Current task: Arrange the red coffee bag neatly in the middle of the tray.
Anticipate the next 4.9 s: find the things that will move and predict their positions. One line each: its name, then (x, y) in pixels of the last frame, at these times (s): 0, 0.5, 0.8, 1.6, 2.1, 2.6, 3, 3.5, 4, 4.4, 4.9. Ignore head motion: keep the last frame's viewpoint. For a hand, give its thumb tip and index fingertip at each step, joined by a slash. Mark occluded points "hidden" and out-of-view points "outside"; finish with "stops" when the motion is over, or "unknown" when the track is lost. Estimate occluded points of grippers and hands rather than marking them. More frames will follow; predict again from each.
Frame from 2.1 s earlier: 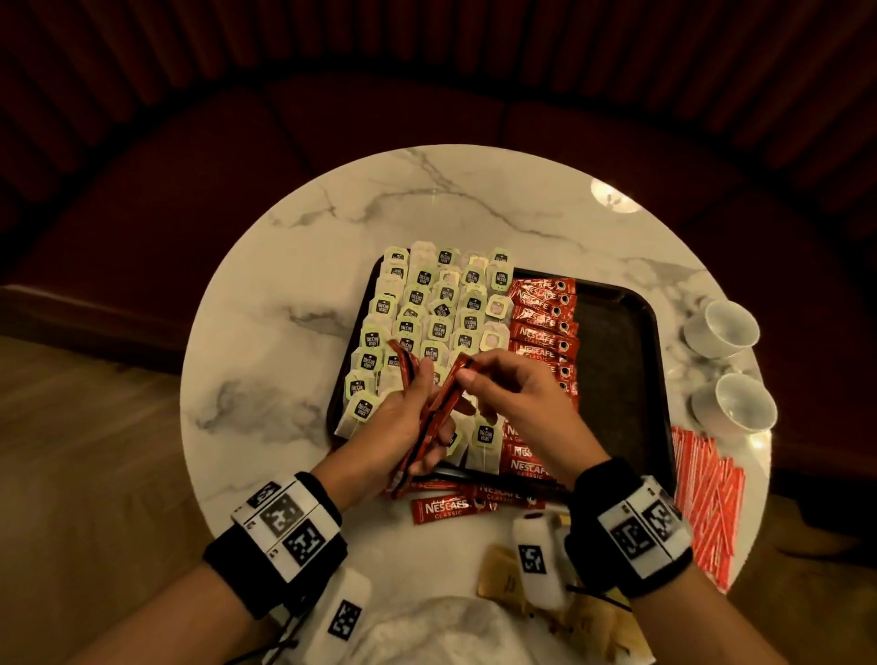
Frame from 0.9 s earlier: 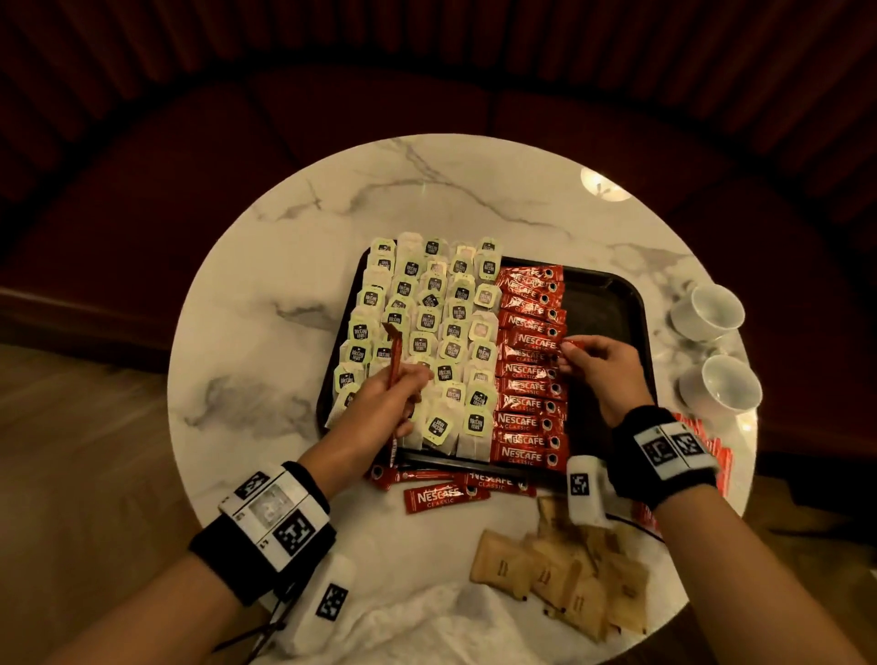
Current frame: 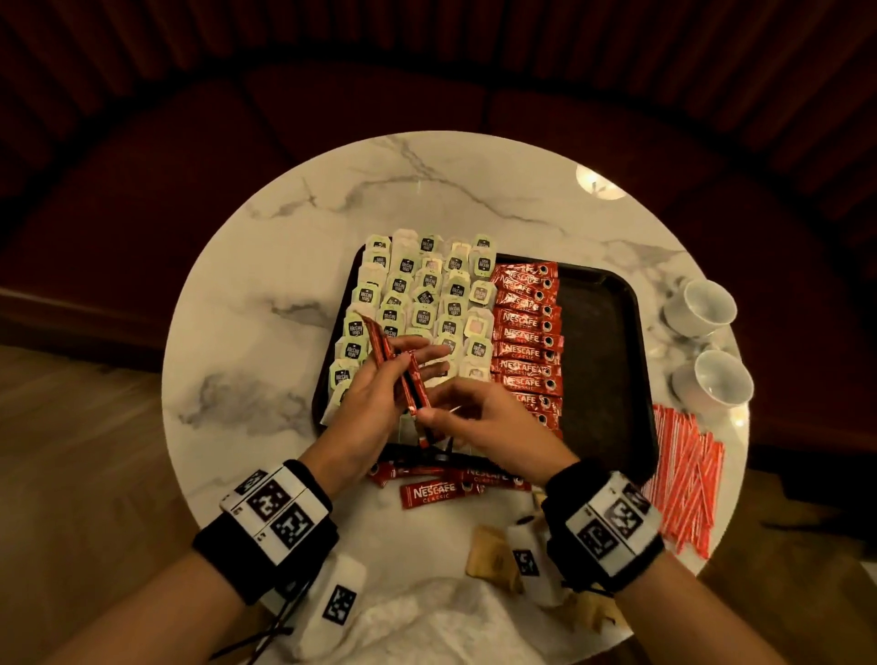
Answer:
red Nescafe coffee sachet: (417, 392) (469, 382) (468, 382) (529, 347) stops
red Nescafe coffee sachet: (381, 350) (412, 362) (423, 374) (430, 379) (439, 369) (451, 392) (474, 394) (527, 368) stops
red Nescafe coffee sachet: (496, 480) (496, 480) (496, 480) (496, 480) (496, 480) (496, 480) (496, 480) (496, 480) (496, 480) (464, 482) (432, 488)
red Nescafe coffee sachet: (441, 490) (441, 490) (441, 490) (441, 490) (441, 490) (441, 490) (441, 490) (441, 490) (441, 490) (441, 490) (428, 519)
red Nescafe coffee sachet: (381, 473) (381, 473) (381, 473) (381, 473) (381, 473) (381, 473) (381, 473) (381, 473) (380, 478) (335, 466) (383, 512)
left hand: (404, 350)/(430, 341) (445, 366)/(458, 389) (470, 403)/(455, 411) (427, 360)/(459, 384) (426, 373)/(446, 383) (453, 390)/(464, 370) (448, 395)/(458, 376) (400, 411)/(411, 404) (378, 477)/(392, 469) (378, 521)/(398, 479) (371, 518)/(388, 485)
right hand: (423, 409)/(419, 407) (484, 373)/(476, 357) (495, 366)/(487, 341) (549, 340)/(539, 334) (530, 341)/(535, 340) (484, 395)/(473, 390) (514, 387)/(495, 390) (558, 361)/(561, 364) (524, 392)/(527, 387) (484, 523)/(468, 487) (445, 554)/(434, 470)

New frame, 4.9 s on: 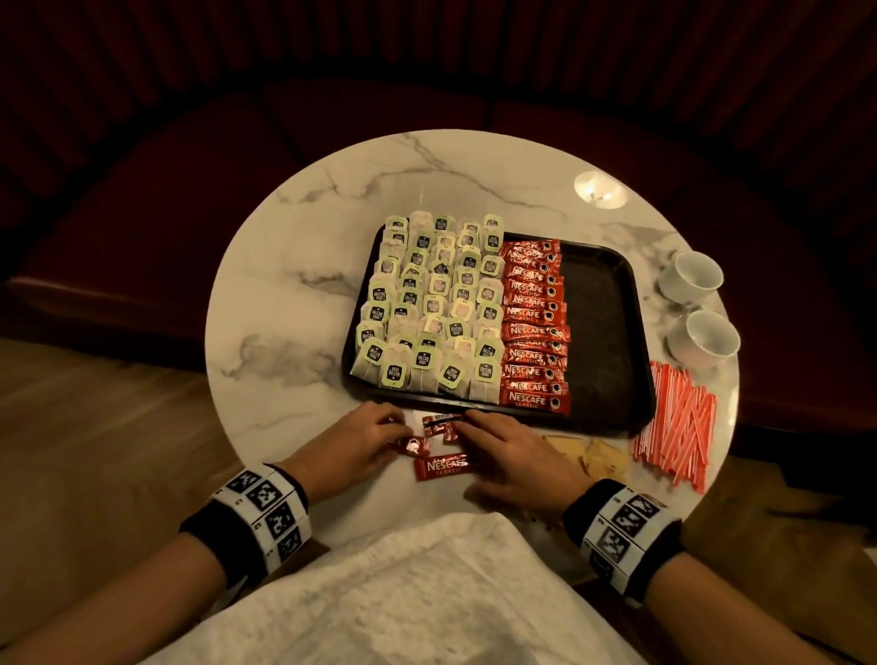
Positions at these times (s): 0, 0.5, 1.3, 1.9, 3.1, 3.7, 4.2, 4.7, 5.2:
red Nescafe coffee sachet: (452, 428) (443, 444) (462, 404) (492, 358) (475, 352) (493, 364) (543, 347) (533, 343) hidden
red Nescafe coffee sachet: (447, 465) (429, 445) (433, 325) (441, 325) (433, 318) (451, 348) (442, 354) (434, 353) (456, 351)
red Nescafe coffee sachet: (436, 425) (414, 441) (422, 334) (428, 334) (418, 327) (433, 351) (427, 360) (419, 359) (435, 363)
red Nescafe coffee sachet: (410, 446) (397, 444) hidden hidden (417, 322) (429, 348) (427, 365) (425, 383) (422, 402)
left hand: (397, 457)/(411, 429) (396, 451)/(391, 436) (451, 323)/(453, 322) (464, 323)/(462, 333) (464, 323)/(458, 323) (473, 364)/(474, 360) (461, 356)/(449, 370) (453, 355)/(443, 367) (471, 350)/(477, 367)
right hand: (465, 485)/(454, 414) (454, 453)/(439, 426) (432, 353)/(419, 353) (512, 293)/(485, 277) (480, 365)/(475, 347) (494, 361)/(497, 340) (574, 351)/(572, 342) (552, 336)/(558, 338) (496, 329)/(489, 327)

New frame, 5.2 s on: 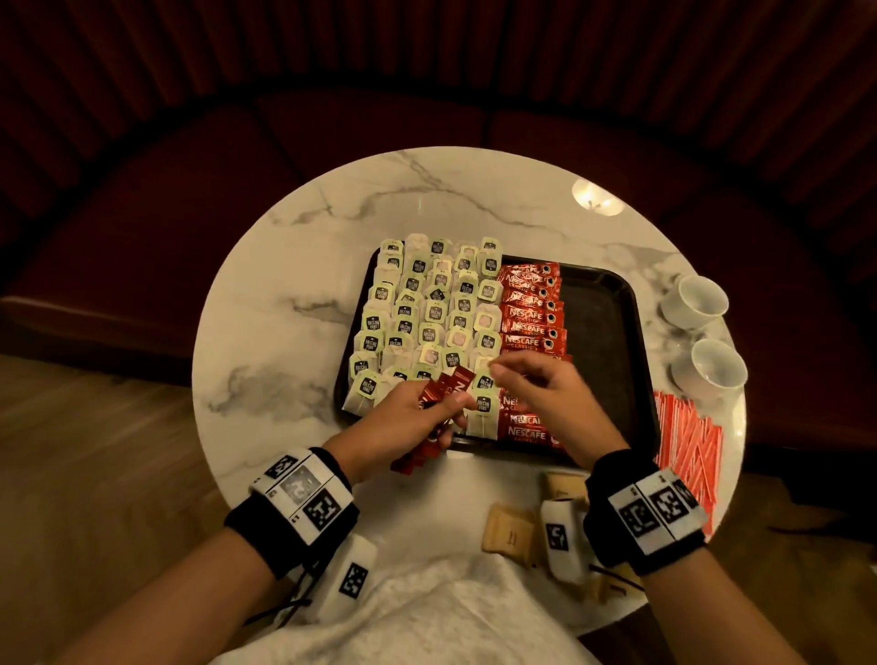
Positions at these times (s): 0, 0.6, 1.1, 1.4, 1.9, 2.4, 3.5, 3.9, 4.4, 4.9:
red Nescafe coffee sachet: (452, 385) (488, 381) (477, 388) (488, 397) (533, 399) (532, 386) hidden hidden hidden hidden
red Nescafe coffee sachet: (430, 399) (441, 390) (439, 381) (431, 382) (420, 389) (418, 384) (494, 391) (550, 392) (535, 386) (532, 385)
red Nescafe coffee sachet: (415, 452) (421, 427) (413, 427) (409, 427) (403, 426) (402, 427) (419, 429) (410, 428) (405, 441) (406, 441)
left hand: (467, 391)/(474, 408) (479, 411)/(479, 396) (477, 395)/(472, 382) (463, 384)/(462, 392) (447, 386)/(444, 406) (449, 377)/(443, 404) (471, 398)/(473, 405) (456, 393)/(449, 397) (451, 402)/(443, 402) (450, 407)/(443, 407)
right hand: (493, 369)/(486, 365) (506, 376)/(491, 369) (479, 419)/(462, 399) (522, 413)/(511, 402) (567, 388)/(561, 386) (558, 378)/(569, 378) (536, 383)/(528, 377) (583, 397)/(583, 387) (562, 397)/(573, 401) (557, 384)/(563, 370)

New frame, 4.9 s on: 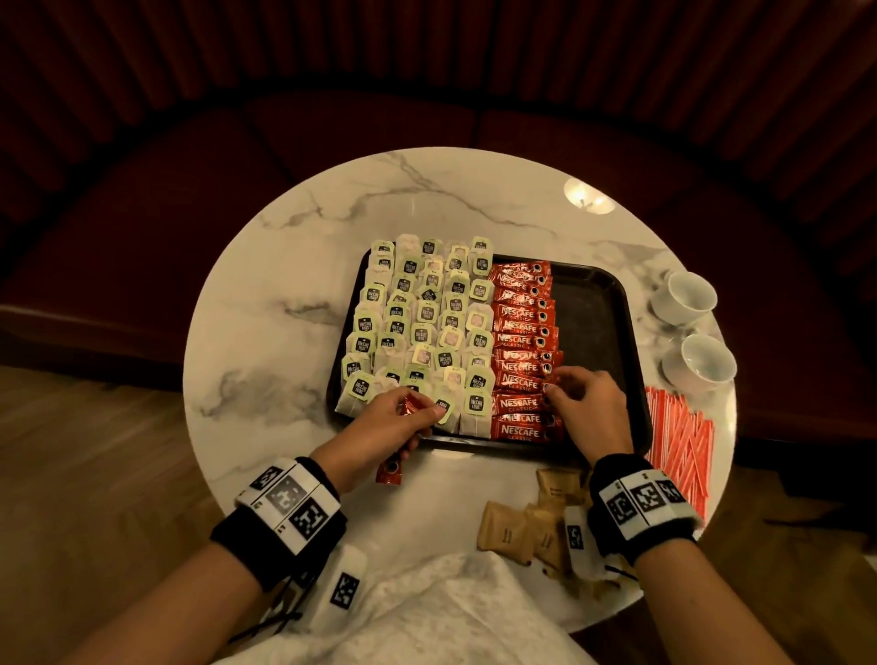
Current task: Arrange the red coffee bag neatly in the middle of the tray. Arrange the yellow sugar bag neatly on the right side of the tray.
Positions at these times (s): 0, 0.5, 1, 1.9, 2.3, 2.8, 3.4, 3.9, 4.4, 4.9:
red Nescafe coffee sachet: (399, 441) (400, 439) (432, 413) (471, 396) (478, 393) (531, 416) (528, 415) hidden hidden hidden
yellow-brown sugar packet: hidden hidden hidden hidden hidden hidden hidden (563, 529) (571, 510) (585, 402)
yellow-brown sugar packet: (506, 531) (506, 531) (506, 531) (506, 531) (506, 531) (506, 531) (506, 531) (529, 537) (515, 504) (531, 402)
left hand: (442, 407)/(435, 407) (443, 403)/(439, 406) (422, 346)/(453, 345) (464, 391)/(460, 380) (444, 373)/(460, 370) (358, 390)/(350, 363) (400, 392)/(406, 372) (528, 555)/(539, 503) (519, 493)/(513, 496) (556, 415)/(551, 385)
right hand: (549, 381)/(555, 367) (513, 380)/(511, 365) (451, 409)/(444, 410) (479, 392)/(483, 379) (527, 389)/(511, 378) (565, 410)/(561, 401) (590, 424)/(584, 414) (547, 538)/(566, 498) (566, 509)/(563, 501) (574, 407)/(568, 399)

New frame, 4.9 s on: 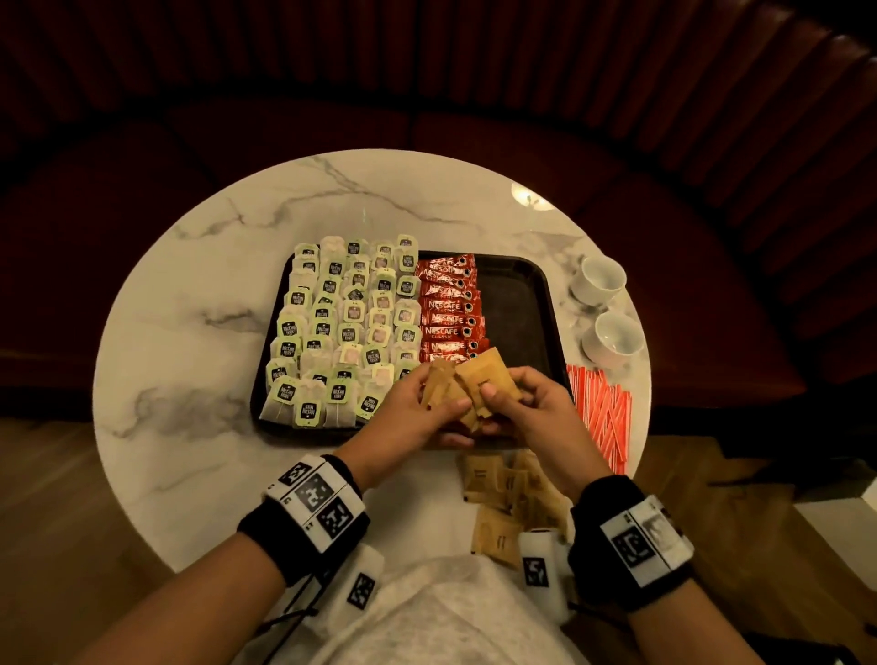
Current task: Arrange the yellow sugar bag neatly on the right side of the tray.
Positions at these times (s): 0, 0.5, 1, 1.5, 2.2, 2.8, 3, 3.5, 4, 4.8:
yellow-brown sugar packet: (488, 380) (527, 293) (517, 285) stops
yellow-brown sugar packet: (455, 394) (425, 353) (412, 348) (427, 345) (446, 325) (494, 284) stops
yellow-brown sugar packet: (440, 385) (409, 341) (397, 335) (404, 330) (403, 342) (396, 343) (399, 340) (430, 337) (516, 309) (497, 312)
left hand: (470, 396)/(466, 368) (427, 348)/(418, 326) (412, 342)/(411, 323) (412, 331)/(413, 310) (424, 342)/(416, 325) (395, 343)/(397, 329) (402, 340)/(399, 327) (419, 340)/(419, 330) (487, 446)/(498, 426) (475, 470)/(491, 452)
right hand: (486, 387)/(482, 381) (535, 298)/(542, 283) (526, 287)/(521, 286) (443, 321)/(434, 321) (463, 316)/(457, 305) (497, 284)/(507, 277) (492, 285)/(507, 280) (437, 331)/(431, 329) (520, 313)/(523, 285) (504, 320)/(513, 313)

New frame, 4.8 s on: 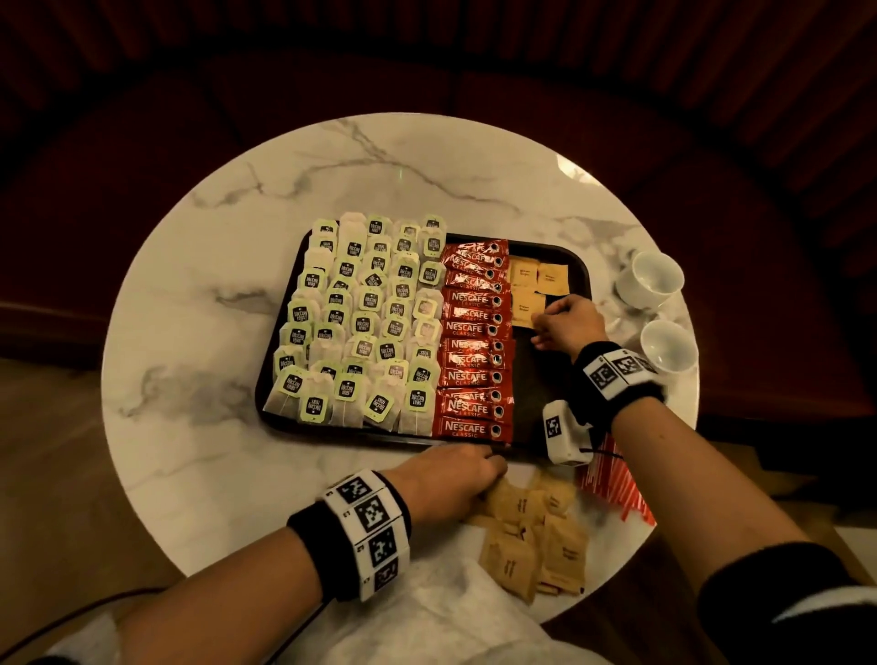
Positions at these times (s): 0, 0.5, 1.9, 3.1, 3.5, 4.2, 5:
yellow-brown sugar packet: hidden hidden (563, 517) (484, 378) (480, 362) (489, 341) (560, 310)
yellow-brown sugar packet: hidden (485, 472) (495, 517) (436, 355) (439, 347) (451, 366) (430, 381)
small bunch of yellow-brown sugar packets: hidden hidden (490, 546) (429, 406) (430, 410) (443, 385) (413, 399)
left hand: (487, 489)/(506, 468) (493, 486)/(490, 478) (491, 539)/(487, 520) (441, 344)/(459, 345) (468, 359)/(467, 344) (484, 371)/(478, 356) (433, 357)/(450, 359)
right hand: (536, 319)/(547, 312) (533, 399)/(522, 391) (537, 532)/(547, 507) (502, 361)/(474, 361) (498, 367)/(480, 353) (502, 355)/(495, 335) (566, 296)/(576, 292)

